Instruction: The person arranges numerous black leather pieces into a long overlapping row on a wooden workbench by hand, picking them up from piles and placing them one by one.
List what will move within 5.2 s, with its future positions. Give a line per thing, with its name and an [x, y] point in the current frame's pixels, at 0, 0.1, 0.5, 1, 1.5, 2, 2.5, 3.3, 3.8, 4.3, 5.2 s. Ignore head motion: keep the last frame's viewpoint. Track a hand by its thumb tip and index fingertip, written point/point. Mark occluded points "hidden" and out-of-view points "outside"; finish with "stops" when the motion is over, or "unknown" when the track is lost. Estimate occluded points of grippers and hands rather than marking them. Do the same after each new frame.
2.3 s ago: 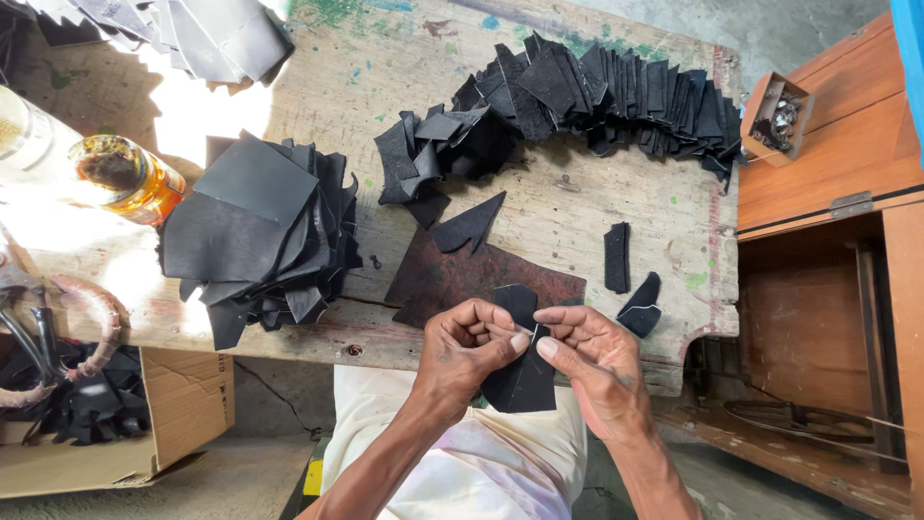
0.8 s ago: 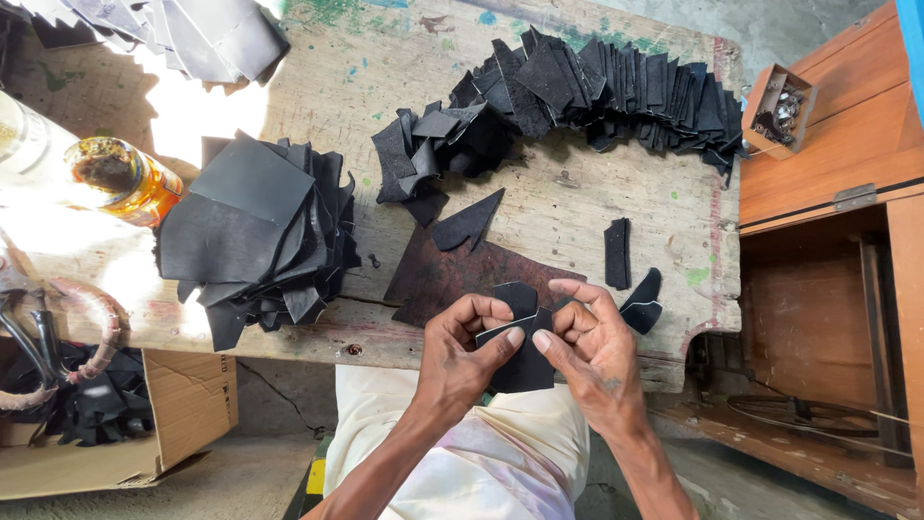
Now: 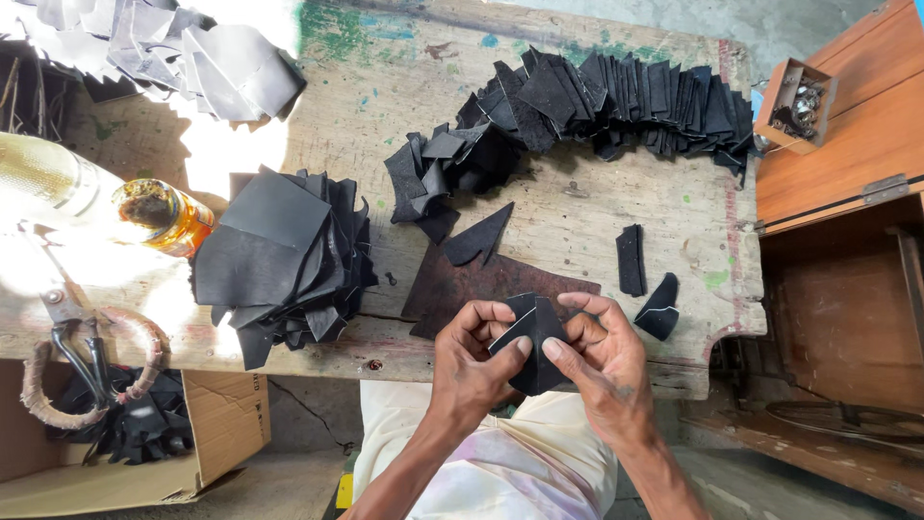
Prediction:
joined black leather panel: [531, 348] [530, 346] [527, 340] [538, 324] [516, 322] [529, 330] [550, 356] [529, 368] [532, 369] [265, 50] [259, 43]
broad black leather piece with angled corners: [523, 302] [523, 302] [523, 302] [523, 302] [523, 302] [523, 302] [523, 302] [523, 302] [523, 302] [523, 302] [560, 377]
left hand: [525, 345]/[512, 323] [529, 339]/[516, 321] [525, 341]/[524, 329] [525, 327]/[529, 343] [514, 318]/[519, 331] [526, 309]/[532, 318] [536, 333]/[534, 347] [523, 387]/[523, 396] [506, 391]/[496, 419] [223, 125]/[242, 161] [498, 311]/[495, 294]
right hand: [549, 345]/[559, 300] [543, 340]/[559, 300] [538, 351]/[528, 350] [527, 357]/[524, 363] [510, 359]/[510, 334] [538, 357]/[523, 354] [569, 316]/[549, 320] [559, 366]/[539, 360] [544, 362]/[533, 354] [584, 358]/[576, 337] [564, 350]/[579, 345]

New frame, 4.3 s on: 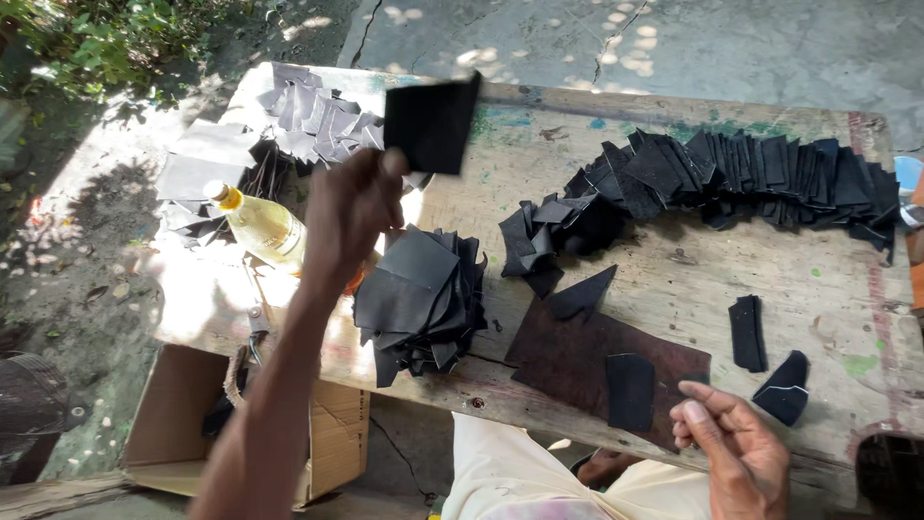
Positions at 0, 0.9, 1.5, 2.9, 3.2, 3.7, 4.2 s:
joined black leather panel: [430, 126] [394, 140] stops
broad black leather piece with angled corners: [630, 391] [665, 408] [766, 421] outside outside outside outside
long overlapping row of black leather pieces: [679, 176] [679, 176] [679, 176] [688, 214] [709, 218] [684, 215] [660, 227]
left hand: [396, 177]/[402, 203] [599, 341]/[596, 326] [653, 266]/[666, 249] [585, 314]/[609, 283] [604, 298]/[616, 280] [823, 176]/[815, 101] [803, 218]/[818, 154]
right hand: [690, 404]/[683, 383] [666, 388]/[684, 387] [754, 387]/[741, 374] [923, 136]/outside outside [912, 170]/outside [897, 222]/[907, 193]

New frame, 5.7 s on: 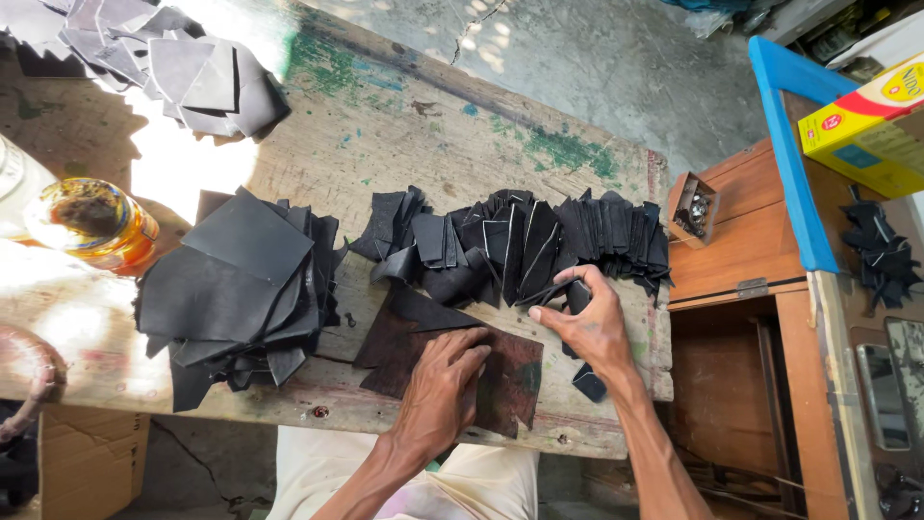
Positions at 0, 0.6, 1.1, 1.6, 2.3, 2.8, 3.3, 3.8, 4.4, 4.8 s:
broad black leather piece with angled corners: [577, 296] [559, 325] [611, 400] [633, 425] [580, 432] [561, 416] [550, 410] [559, 410] [582, 408] [590, 353]
small tapered black leather piece: [549, 295] [531, 319] [586, 374] [608, 400] [482, 381] [506, 410] [504, 409] [498, 405] [459, 382] [452, 378]
short black leather strip with white edge: hidden hidden [564, 345] [554, 365] [540, 396] stops
left hand: [472, 372]/[484, 349] [486, 371]/[508, 345] [524, 350]/[520, 334] [516, 368]/[525, 348] [473, 386]/[474, 358] [499, 405]/[494, 385] [508, 435]/[511, 387] [503, 431]/[502, 384] [454, 399]/[460, 368] [484, 360]/[487, 326]
right hand: [531, 312]/[554, 278] [515, 343]/[542, 288] [583, 390]/[575, 327] [608, 405]/[603, 363] [602, 417]/[558, 364] [552, 409]/[548, 372] [555, 404]/[545, 371] [565, 403]/[553, 374] [577, 403]/[571, 380] [554, 361]/[573, 338]

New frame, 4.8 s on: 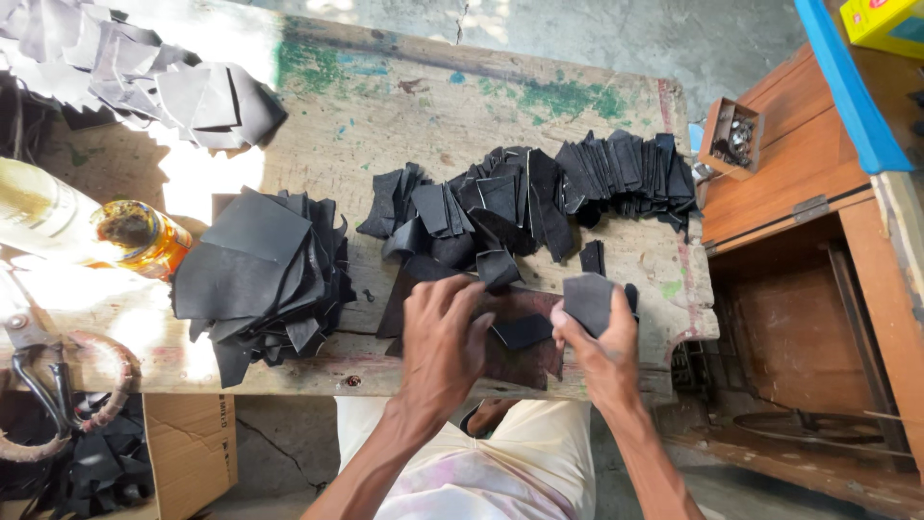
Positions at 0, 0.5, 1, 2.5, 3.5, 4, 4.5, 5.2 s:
broad black leather piece with angled corners: [588, 305] [577, 273] [572, 334] [552, 344] [553, 343] [553, 344] [550, 343] [542, 346]
small tapered black leather piece: [451, 341] [440, 337] [428, 333] stops
small curled black leather piece: [497, 269] [478, 276] [516, 340] [508, 345] [509, 345] [509, 346] [505, 345] [501, 353]
left hand: [482, 322]/[478, 288] [460, 306]/[470, 282] [494, 353]/[502, 339] [517, 378]/[511, 321] [518, 381]/[511, 321] [520, 382]/[511, 322] [516, 380]/[506, 320] [512, 385]/[508, 328]
right hand: [553, 316]/[570, 293] [558, 284]/[566, 260] [573, 337]/[561, 313] [541, 376]/[549, 315] [541, 378]/[553, 310] [541, 378]/[552, 311] [537, 375]/[551, 308] [528, 381]/[532, 325]

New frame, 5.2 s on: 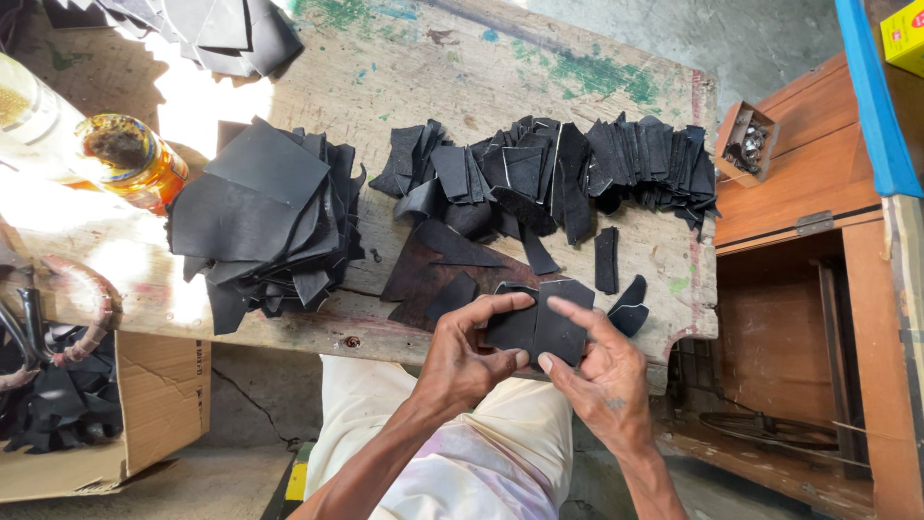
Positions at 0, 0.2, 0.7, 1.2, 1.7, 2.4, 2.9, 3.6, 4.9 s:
broad black leather piece with angled corners: [563, 322] [563, 322] [562, 323] [565, 330] [565, 333] [592, 345] [584, 349] [584, 350] [573, 361]
small curled black leather piece: [513, 324] [511, 324] [509, 321] [512, 329] [514, 331] [537, 338] [533, 343] stops
left hand: [527, 359]/[528, 299] [527, 359]/[528, 300] [524, 357]/[520, 298] [528, 357]/[530, 308] [529, 360]/[531, 308] [554, 359]/[553, 315] [552, 361]/[557, 318] [553, 354]/[553, 314] [548, 339]/[545, 319]
right hand: [545, 357]/[554, 299] [544, 356]/[554, 305] [539, 361]/[549, 308] [543, 361]/[552, 313] [547, 365]/[554, 316] [570, 372]/[584, 322] [562, 370]/[576, 320] [566, 363]/[577, 318] [568, 343]/[578, 317]

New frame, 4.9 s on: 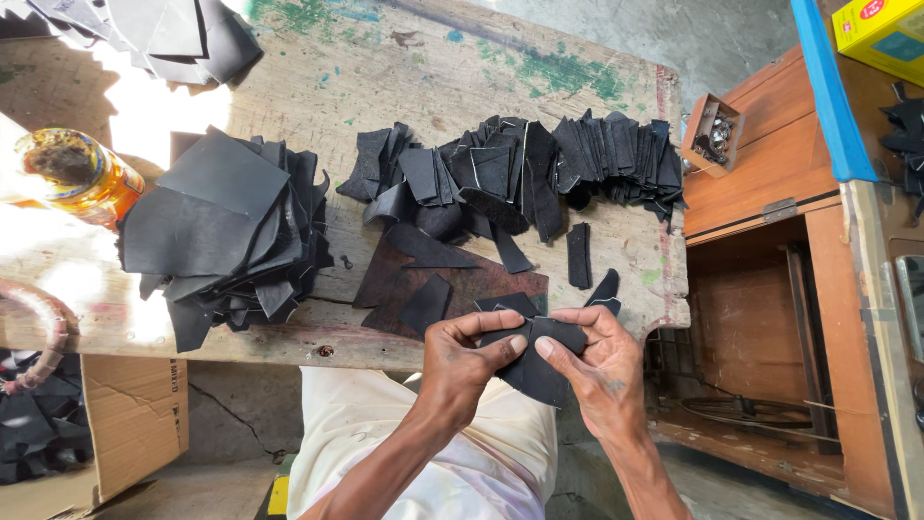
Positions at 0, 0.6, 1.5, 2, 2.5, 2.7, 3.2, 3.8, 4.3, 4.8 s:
broad black leather piece with angled corners: [550, 361] [551, 360] [621, 350] [647, 356] [635, 354] [627, 361] [643, 367] [636, 372] [621, 372] [621, 384]
small curled black leather piece: [507, 351] [508, 350] [567, 337] [598, 322] [592, 332] [602, 337] [600, 341] [586, 346] [585, 353] [581, 357]
left hand: [524, 341]/[521, 320] [525, 339]/[523, 319] [581, 320]/[575, 303] [608, 314]/[593, 312] [606, 310]/[591, 310] [617, 340]/[614, 314] [619, 349]/[616, 317] [609, 352]/[606, 327] [612, 334]/[603, 322] [609, 339]/[596, 339]
right hand: [545, 344]/[553, 317] [543, 341]/[556, 318] [613, 326]/[624, 303] [650, 327]/[655, 308] [636, 328]/[642, 309] [627, 333]/[624, 312] [636, 357]/[640, 319] [625, 358]/[641, 317] [628, 345]/[624, 318] [621, 353]/[629, 324]

